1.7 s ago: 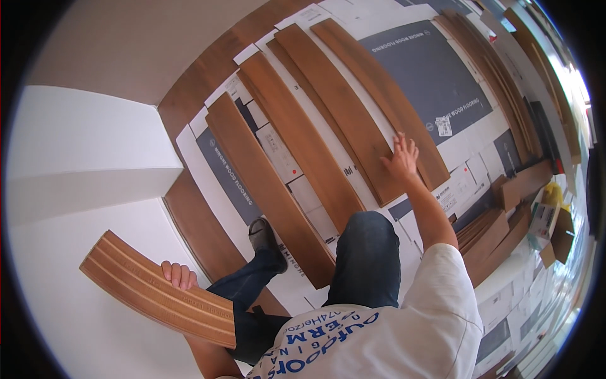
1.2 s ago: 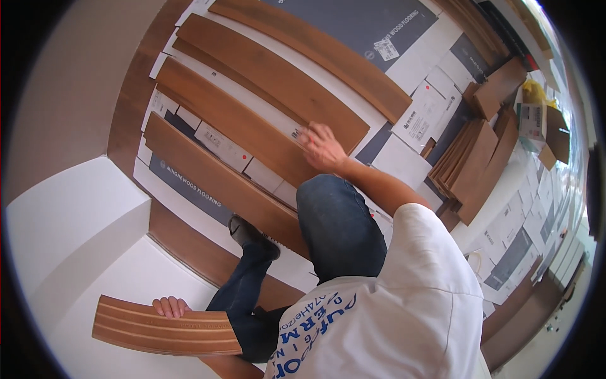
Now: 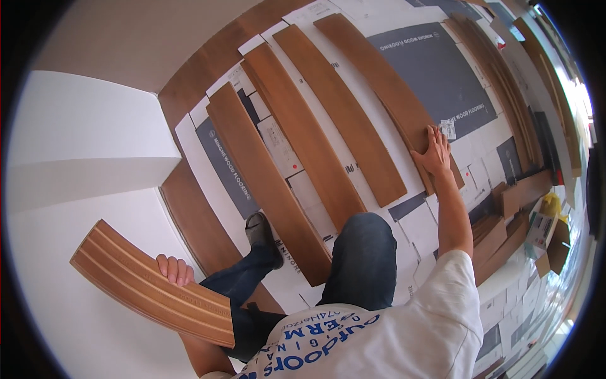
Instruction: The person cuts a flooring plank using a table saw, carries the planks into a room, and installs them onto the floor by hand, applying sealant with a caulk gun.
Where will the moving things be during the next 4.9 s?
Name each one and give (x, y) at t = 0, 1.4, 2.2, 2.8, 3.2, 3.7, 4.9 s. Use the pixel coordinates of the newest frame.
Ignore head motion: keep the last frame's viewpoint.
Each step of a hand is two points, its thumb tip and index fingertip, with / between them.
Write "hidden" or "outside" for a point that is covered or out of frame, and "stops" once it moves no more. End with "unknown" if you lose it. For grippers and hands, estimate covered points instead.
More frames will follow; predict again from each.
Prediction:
red pencil: hidden (408, 157) (364, 148) (368, 156) (402, 163) (400, 165) (433, 151)
long brown flooring plank: (393, 90) (406, 106) hidden hidden hidden hidden hidden
long brown flooring plank: (343, 109) (367, 106) (387, 98) (387, 98) (387, 98) (387, 98) hidden
long brown flooring plank: (306, 131) (306, 131) (306, 131) (312, 125) (338, 127) (346, 130) (374, 80)
right hand: (416, 152)/(430, 124) (404, 155)/(411, 163) (348, 173)/(359, 152) (346, 163)/(358, 163) (383, 163)/(390, 168) (385, 165)/(390, 169) (414, 158)/(423, 152)

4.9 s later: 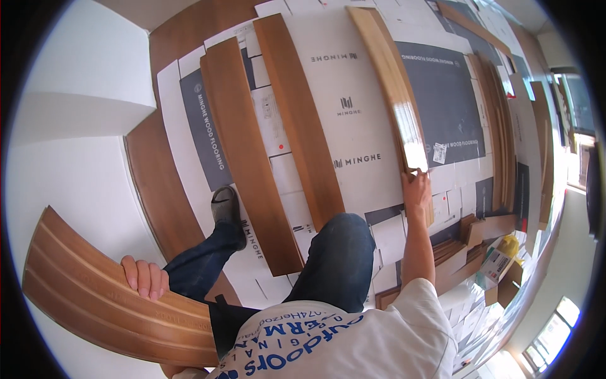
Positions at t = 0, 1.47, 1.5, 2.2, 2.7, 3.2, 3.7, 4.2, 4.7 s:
short grooved wooden plank: (116, 303) (114, 309) (115, 310) (118, 303) (134, 311) (133, 319) (150, 334) (113, 301) (171, 176)
red pencil: (426, 172) hidden hidden (405, 174) (402, 206) (400, 228) (392, 219) (362, 209) (321, 196)
long brown flooring plank: (393, 85) (395, 107) (395, 107) (395, 107) hidden hidden hidden hidden hidden
long brown flooring plank: (300, 116) (299, 104) (300, 104) (363, 124) (414, 127) (410, 145) stops
left hand: (118, 288)/(130, 291) (117, 287)/(129, 290) (117, 286)/(130, 291) (127, 283)/(141, 288) (124, 276)/(137, 286) (114, 279)/(129, 288) (135, 292)/(145, 304) (93, 244)/(101, 259) (149, 137)/(166, 136)
right hand: (406, 173)/(415, 170) (303, 185)/(321, 155) (306, 185)/(325, 155) (381, 196)/(383, 173) (408, 172)/(425, 152) (400, 223)/(402, 221) (401, 219)/(401, 214) (424, 224)/(423, 219) (290, 207)/(309, 193)

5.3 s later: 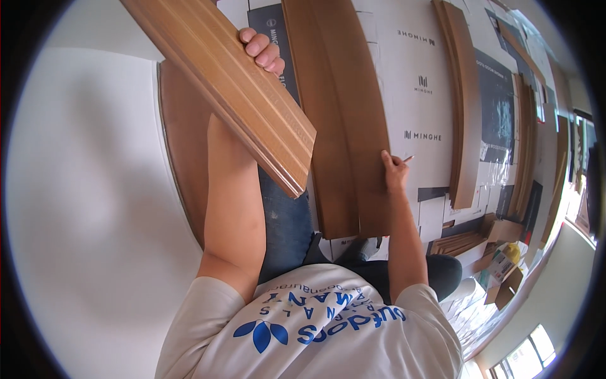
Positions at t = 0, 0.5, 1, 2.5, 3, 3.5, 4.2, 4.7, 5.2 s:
short grooved wooden plank: (227, 83) (229, 75) (208, 71) (248, 70) (268, 86) (256, 70) (239, 57) (246, 67) (241, 54)
red pencil: (406, 159) (432, 158) (383, 145) (384, 146) (438, 150) (397, 132) (381, 147) (397, 142) (452, 147)
long brown flooring plank: (358, 109) (395, 102) (393, 100) hidden hidden hidden hidden hidden hidden
long brown flooring plank: (317, 118) (317, 118) (333, 109) (401, 97) hidden hidden hidden hidden hidden
long brown flooring plank: hidden hidden hidden (335, 108) (400, 127) (412, 120) (412, 120) (412, 120) hidden
long brown flooring plank: hidden hidden hidden hidden (329, 123) (329, 123) (342, 124) (357, 146) (415, 141)
left hand: (223, 46)/(244, 36) (221, 46)/(245, 37) (219, 48)/(237, 42) (231, 34)/(252, 37) (222, 37)/(244, 34) (230, 26)/(255, 36) (226, 26)/(252, 35) (230, 27)/(252, 32) (223, 26)/(253, 34)
right hand: (385, 152)/(387, 160) (404, 145)/(416, 145) (355, 142)/(366, 146) (353, 143)/(365, 147) (417, 138)/(419, 145) (366, 139)/(381, 131) (353, 143)/(364, 148) (383, 133)/(381, 142) (440, 134)/(439, 140)

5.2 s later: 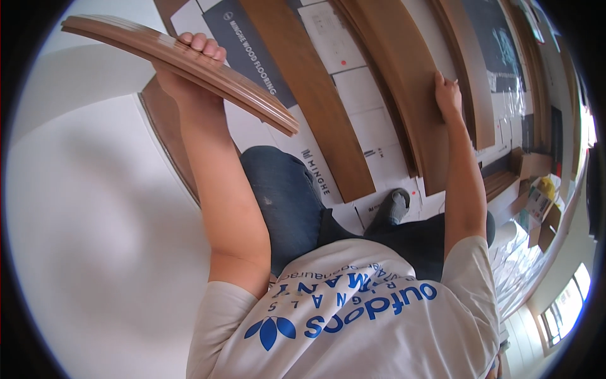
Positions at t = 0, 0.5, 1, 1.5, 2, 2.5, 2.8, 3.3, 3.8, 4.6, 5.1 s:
short grooved wooden plank: (185, 64) (185, 57) (200, 39) (250, 19) (266, 9) (238, 11) (208, 22) (302, 77) hidden hidden hidden
red pencil: (454, 82) (461, 78) (511, 207) (498, 193) (486, 130) (441, 71) (444, 68) (484, 147) hidden outside hidden
long brown flooring plank: (413, 85) (386, 56) (386, 56) (386, 56) (386, 56) (384, 43) (389, 39) (375, 22) hidden hidden hidden
left hand: (157, 48)/(186, 42) (169, 45)/(191, 42) (206, 18)/(214, 25) outside/(267, 12) outside/(283, 5) outside (218, 1)/outside (281, 52)/(320, 63) unknown
right hand: (438, 72)/(440, 78) (442, 76)/(448, 74) (495, 209)/(499, 197) (482, 205)/(481, 197) (457, 144)/(464, 131) (415, 84)/(428, 79) (415, 78)/(425, 75) (459, 174)/(458, 161) unknown

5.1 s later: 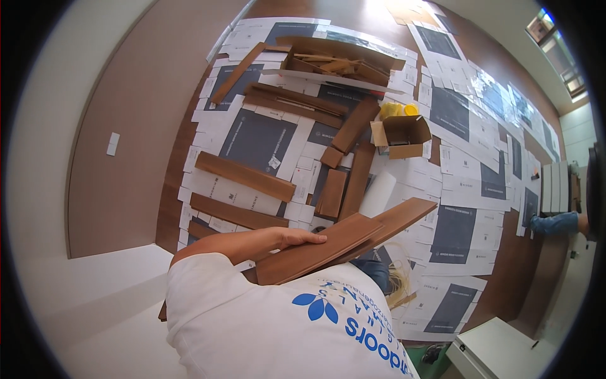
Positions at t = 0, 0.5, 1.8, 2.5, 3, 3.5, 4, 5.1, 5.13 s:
short grooved wooden plank: (317, 250) (403, 228) (515, 182) (543, 248) (527, 306) (506, 354) outside outside outside
red pencil: hidden hidden (484, 274) hidden hidden (449, 366) outside hidden hidden
long brown flooring plank: (346, 244) (433, 220) (521, 200) (539, 272) (514, 330) (489, 373) outside outside outside
left hand: (327, 238)/(325, 251) (414, 210)/(407, 225) (518, 176)/(510, 185) (549, 241)/(540, 245) (535, 302)/(528, 299) (510, 352)/(506, 349) outside outside outside
right hand: (381, 313)/(381, 312) (445, 282)/(444, 280) (485, 266)/(482, 267) (474, 303)/(472, 304) (475, 302)/(473, 299) (452, 366)/(450, 363) outside outside outside

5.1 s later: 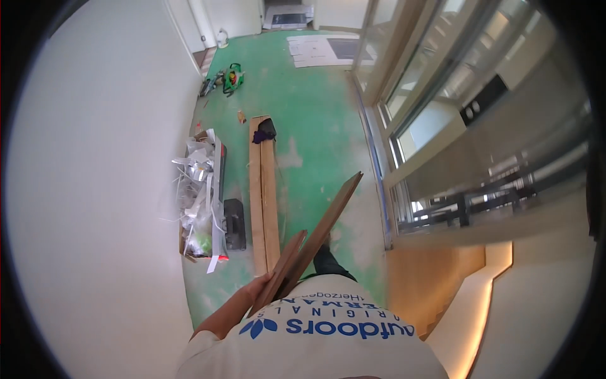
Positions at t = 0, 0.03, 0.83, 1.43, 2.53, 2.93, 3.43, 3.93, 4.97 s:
short grooved wooden plank: (280, 271) (288, 260) (282, 84) (264, 41) (232, 18) (213, 18) (199, 19) (175, 28) (144, 49)
long brown flooring plank: (317, 239) (324, 228) (297, 65) (269, 32) (228, 16) (204, 19) (189, 23) (167, 31) (133, 58)
left hand: (274, 275)/(286, 282) (279, 260)/(291, 269) (275, 80)/(285, 91) (260, 39)/(269, 45) (230, 16)/(237, 19) (210, 16)/(215, 20) (196, 19)/(200, 20) (171, 29)/(174, 31) (143, 49)/(144, 49)
right hand: (381, 319)/(385, 317) (381, 307)/(385, 305) (365, 121)/(364, 124) (325, 33)/(325, 34) (262, 8)/(262, 9) (238, 17)/(238, 18) (211, 23)/(209, 24) (193, 32)/(193, 34) (137, 63)/(136, 64)

